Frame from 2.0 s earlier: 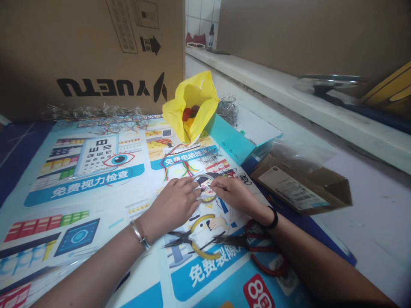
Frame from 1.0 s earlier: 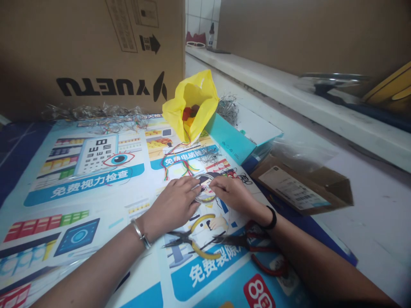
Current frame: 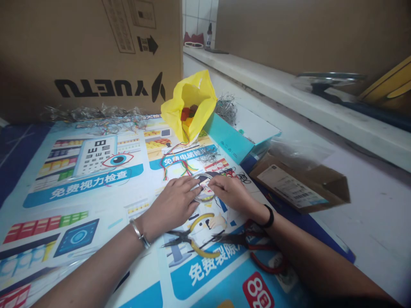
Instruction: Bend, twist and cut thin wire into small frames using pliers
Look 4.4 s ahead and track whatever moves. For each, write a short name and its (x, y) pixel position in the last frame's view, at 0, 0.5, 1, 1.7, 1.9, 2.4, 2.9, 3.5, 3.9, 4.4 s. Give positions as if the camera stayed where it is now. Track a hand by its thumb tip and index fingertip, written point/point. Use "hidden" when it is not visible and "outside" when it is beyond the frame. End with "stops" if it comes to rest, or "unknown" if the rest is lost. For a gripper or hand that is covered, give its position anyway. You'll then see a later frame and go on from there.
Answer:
thin silver wire piece: (204, 187) (207, 186) (208, 189) (203, 195) (200, 192) (199, 193) (199, 193) (199, 193) (199, 193) (204, 196)
left hand: (198, 203)/(204, 189) (199, 199)/(209, 189) (198, 194)/(209, 192) (201, 195)/(202, 200) (194, 190)/(198, 193) (192, 190)/(195, 192) (192, 191)/(195, 193) (192, 192)/(195, 193) (192, 192)/(195, 194) (199, 197)/(203, 199)
right hand: (213, 186)/(210, 189) (213, 185)/(211, 190) (211, 189)/(211, 192) (205, 199)/(211, 210) (208, 192)/(201, 203) (211, 192)/(202, 200) (210, 192)/(201, 200) (210, 191)/(201, 200) (210, 192)/(201, 201) (206, 197)/(208, 208)

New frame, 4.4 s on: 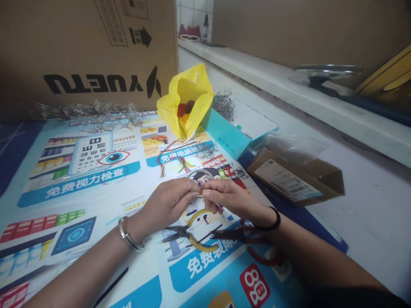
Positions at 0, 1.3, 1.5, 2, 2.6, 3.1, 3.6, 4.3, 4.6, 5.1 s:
thin silver wire piece: (201, 192) (201, 180) (200, 180) (201, 185) stops
left hand: (196, 193)/(200, 195) (195, 185)/(197, 183) (190, 182)/(193, 183) (190, 190)/(195, 190) stops
right hand: (203, 193)/(205, 204) (206, 189)/(207, 192) (211, 185)/(209, 187) (214, 187)/(208, 187) stops

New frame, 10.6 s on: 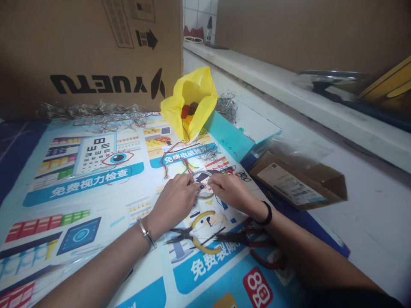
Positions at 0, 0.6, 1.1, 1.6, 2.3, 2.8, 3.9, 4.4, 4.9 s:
thin silver wire piece: (204, 184) (204, 184) (206, 184) (205, 183) (199, 197) (119, 254) (98, 252) stops
left hand: (197, 191)/(202, 190) (197, 191)/(202, 190) (198, 195)/(206, 187) (197, 189)/(205, 186) (198, 202)/(198, 198) (93, 255)/(98, 257) (65, 263)/(76, 264) stops
right hand: (215, 184)/(211, 188) (214, 184)/(211, 188) (213, 183)/(211, 186) (212, 184)/(209, 188) (206, 203)/(208, 204) (144, 253)/(139, 251) (120, 261)/(110, 260) (122, 261)/(110, 261) (123, 261)/(109, 264)

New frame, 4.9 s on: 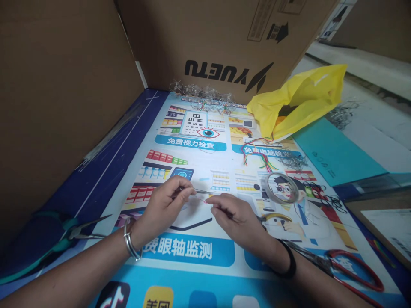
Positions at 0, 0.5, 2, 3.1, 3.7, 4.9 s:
thin silver wire piece: (203, 192) (203, 192) (205, 194) (206, 194) (213, 207) (222, 197)
left hand: (191, 188)/(192, 192) (192, 188)/(192, 192) (197, 193)/(197, 197) (186, 180)/(186, 186) (206, 207)/(206, 212) (212, 182)/(205, 193)
right hand: (215, 209)/(205, 204) (215, 209)/(205, 204) (211, 217)/(203, 211) (239, 193)/(233, 197) (223, 209)/(216, 214) (248, 210)/(240, 204)

